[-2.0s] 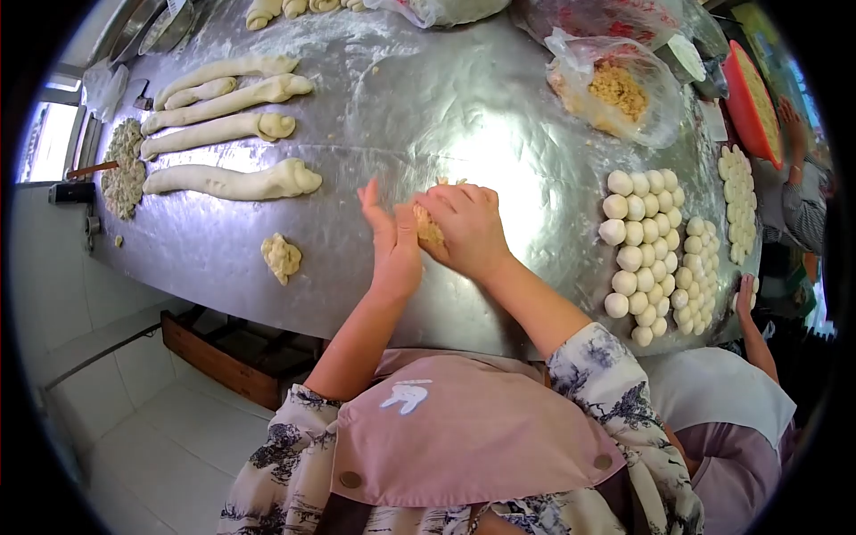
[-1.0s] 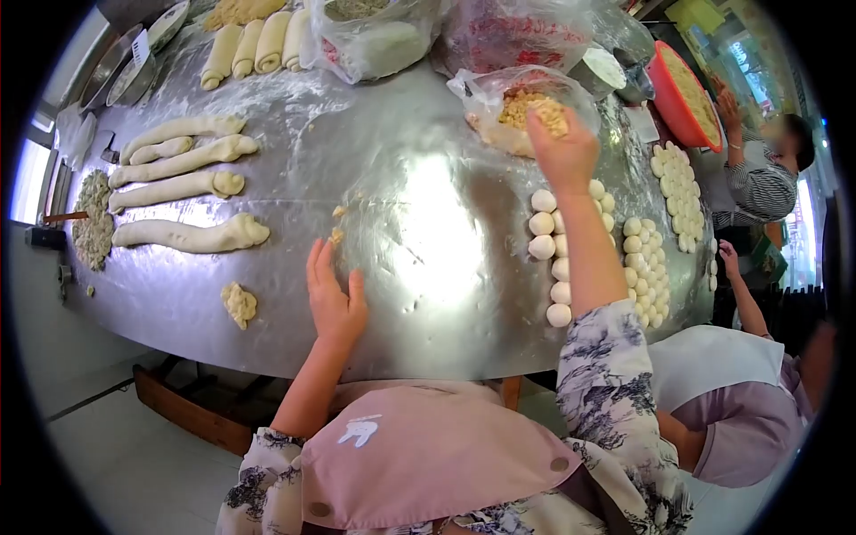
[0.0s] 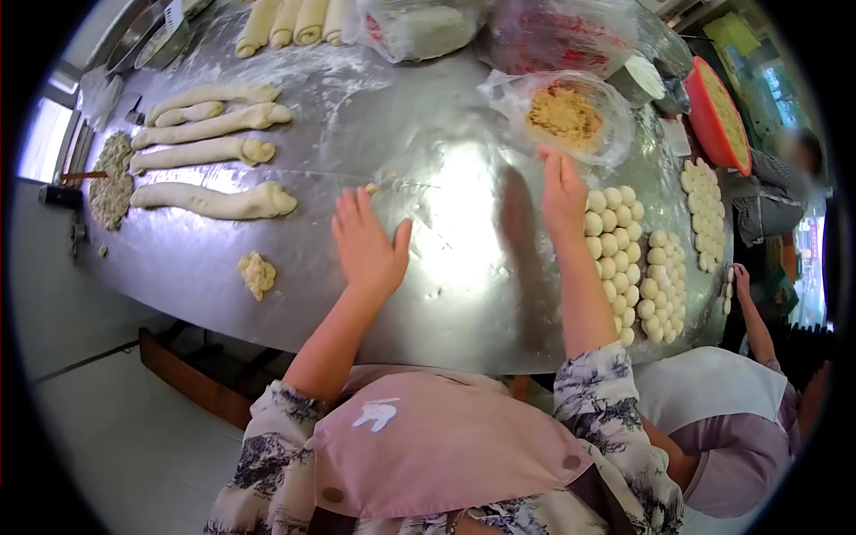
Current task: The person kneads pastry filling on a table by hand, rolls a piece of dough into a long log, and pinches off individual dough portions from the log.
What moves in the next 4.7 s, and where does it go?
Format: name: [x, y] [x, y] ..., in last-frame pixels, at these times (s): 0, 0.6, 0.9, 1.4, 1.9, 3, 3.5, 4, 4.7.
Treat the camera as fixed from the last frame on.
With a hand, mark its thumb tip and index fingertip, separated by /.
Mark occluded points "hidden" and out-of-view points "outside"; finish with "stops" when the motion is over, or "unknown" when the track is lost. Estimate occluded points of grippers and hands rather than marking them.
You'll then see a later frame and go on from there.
small pile of filling crumbs: [372, 190] [446, 221] stops
left hand: [405, 224]/[358, 191] [404, 241]/[382, 202] [411, 244]/[396, 209] [491, 247]/[461, 195] [479, 188]/[460, 173] [508, 212]/[476, 176] [527, 236]/[517, 238] [436, 198]/[428, 242] [460, 214]/[497, 205]
right hand: [553, 155]/[542, 148] [459, 192]/[456, 172] [466, 196]/[470, 181] [529, 189]/[461, 170] [535, 186]/[464, 165] [547, 201]/[474, 175] [484, 210]/[476, 209] [433, 238]/[450, 238] [507, 179]/[476, 209]

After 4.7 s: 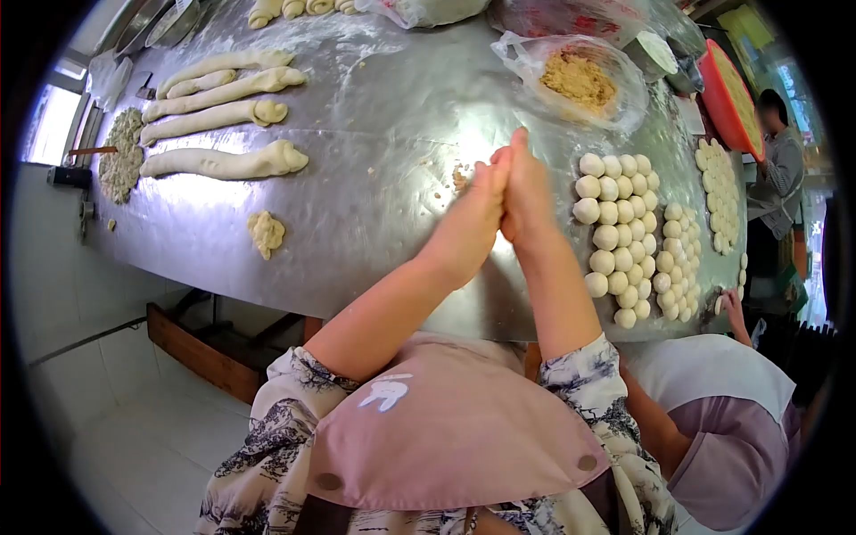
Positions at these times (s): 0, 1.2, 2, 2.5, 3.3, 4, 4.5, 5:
small pile of filling crumbs: [459, 178] [459, 178] [459, 178] hidden hidden [435, 208] [415, 221] hidden
left hand: [475, 155]/[512, 155] [456, 139]/[462, 135] [441, 184]/[413, 149] [372, 92]/[340, 73] [395, 127]/[370, 106] [369, 197]/[336, 175] [301, 228]/[315, 199] [305, 237]/[330, 213]
right hand: [522, 130]/[491, 159] [521, 161]/[480, 142] [478, 185]/[482, 156] [402, 207]/[442, 145] [377, 138]/[373, 107] [448, 207]/[473, 165] [429, 268]/[431, 208] [402, 172]/[418, 179]

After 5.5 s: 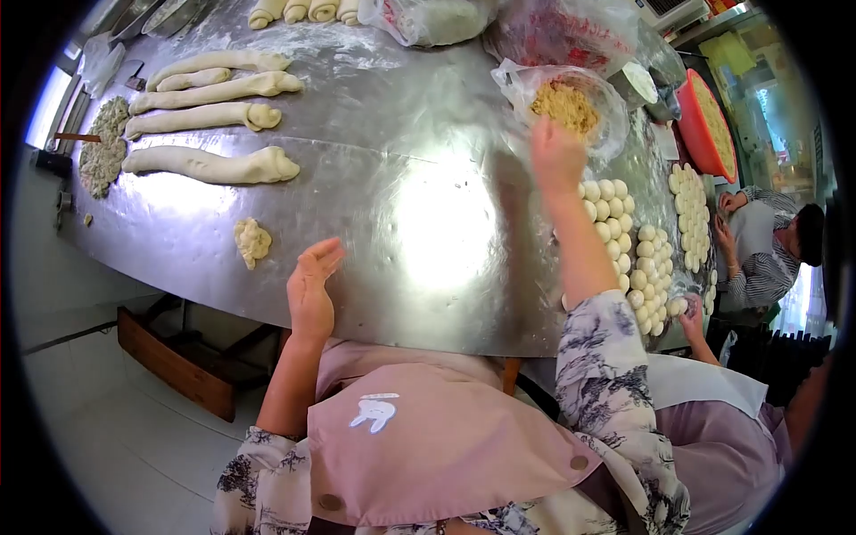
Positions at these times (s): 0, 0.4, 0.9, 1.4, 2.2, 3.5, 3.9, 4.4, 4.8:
left hand: [305, 253]/[334, 242] [336, 252]/[341, 241] [343, 288]/[336, 270] [353, 319]/[348, 305] [287, 232]/[242, 206] [497, 248]/[484, 237] [505, 247]/[511, 240] [492, 262]/[509, 242] [487, 254]/[501, 230]
right hand: [538, 119]/[540, 134] [566, 82]/[568, 74] [533, 113]/[547, 106] [463, 186]/[470, 182] [426, 247]/[426, 242] [600, 113]/[626, 107] [635, 100]/[634, 99] [518, 108]/[572, 75] [598, 101]/[602, 89]

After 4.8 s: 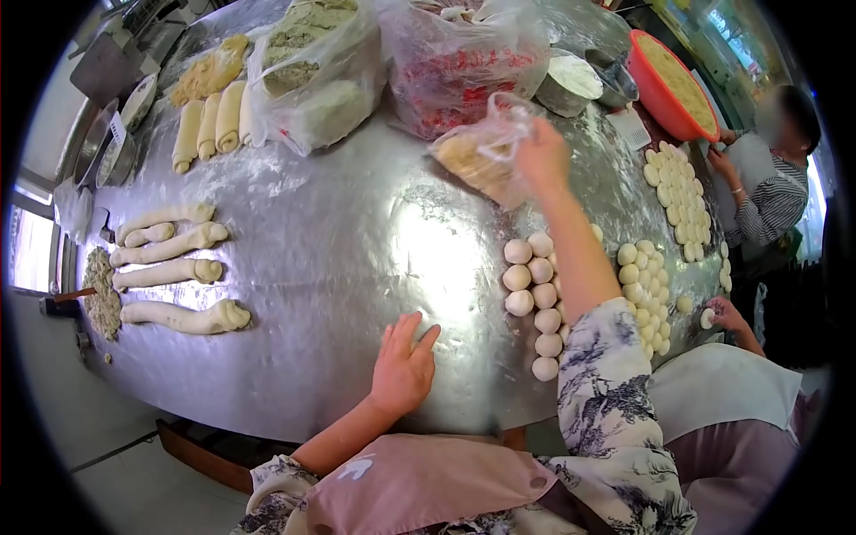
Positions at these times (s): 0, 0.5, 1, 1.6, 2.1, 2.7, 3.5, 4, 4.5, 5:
small yellowish dough lump: hidden hidden hidden [409, 353] [449, 249] [487, 192] stops
clear plastic bag of yellow filling: [484, 158] [547, 115] [546, 127] [535, 133] stops
left hand: [431, 355]/[438, 330] [430, 355]/[437, 337] [433, 352]/[436, 321] [297, 353]/[257, 311] [232, 307]/[210, 293] [234, 326]/[213, 306] [230, 323]/[213, 309] stops
right hand: [520, 135]/[522, 118] [570, 87]/[568, 68] [554, 118]/[577, 105] [396, 380]/[386, 356] [428, 264]/[430, 245] [570, 122]/[576, 116] [593, 87]/[595, 89] [412, 246]/[432, 210] [310, 389]/[293, 341] [288, 255]/[300, 212]

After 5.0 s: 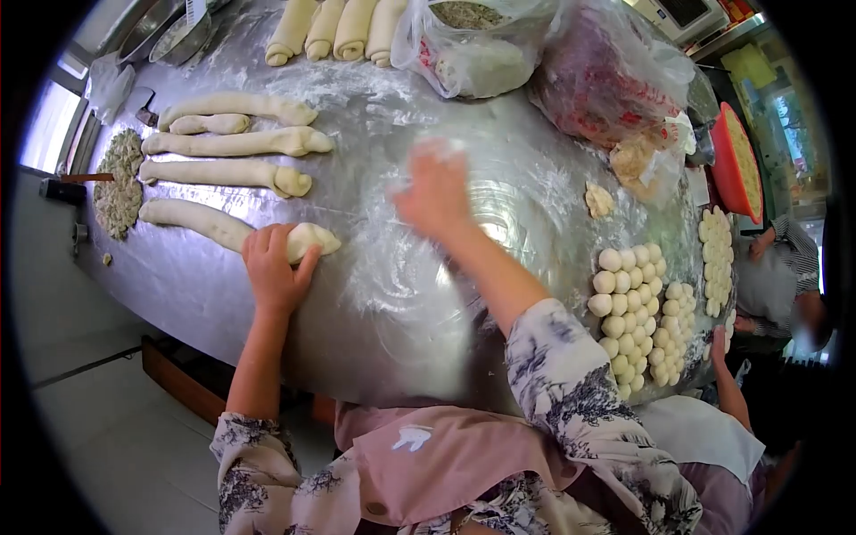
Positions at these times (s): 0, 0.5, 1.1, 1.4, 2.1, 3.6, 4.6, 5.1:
long dough log: [234, 233] [234, 233] [234, 233] [231, 232] [370, 314] [422, 295] [420, 339] [445, 266]
left hand: [314, 246]/[294, 227] [312, 247]/[295, 227] [326, 256]/[299, 227] [322, 237]/[295, 221] [494, 350]/[499, 277] [356, 268]/[317, 239] [317, 339]/[290, 306] [426, 283]/[416, 241]
right hand: [401, 193]/[429, 152] [472, 155]/[497, 127] [506, 281]/[537, 246] [411, 339]/[419, 289] [533, 303]/[542, 267] [431, 278]/[459, 238] [470, 361]/[489, 319] [496, 296]/[509, 252]

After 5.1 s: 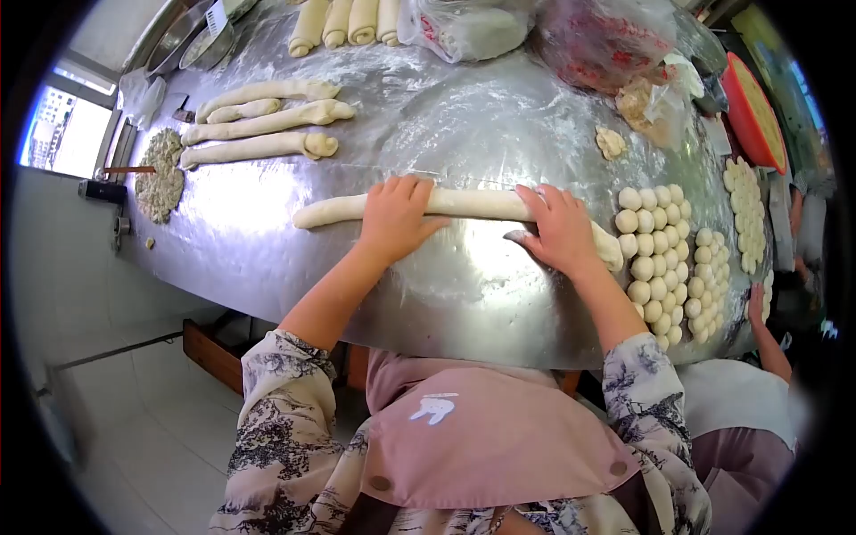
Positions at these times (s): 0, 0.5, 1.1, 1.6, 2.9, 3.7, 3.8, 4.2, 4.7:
long dough log: [461, 203] [428, 246] [447, 267] [459, 285] [450, 291] [445, 242] [440, 222] [442, 259] [434, 255]
left hand: [447, 223]/[433, 184] [365, 258]/[348, 227] [463, 270]/[451, 230] [421, 294]/[404, 253] [335, 262]/[317, 233] [320, 204]/[301, 182] [325, 195]/[306, 175] [314, 256]/[297, 233] [290, 236]/[274, 219]
right hand: [515, 233]/[523, 188] [467, 254]/[481, 235] [537, 276]/[570, 244] [543, 307]/[567, 274] [549, 281]/[580, 252] [507, 196]/[533, 180] [422, 186]/[445, 152] [398, 297]/[412, 245] [419, 277]/[438, 227]

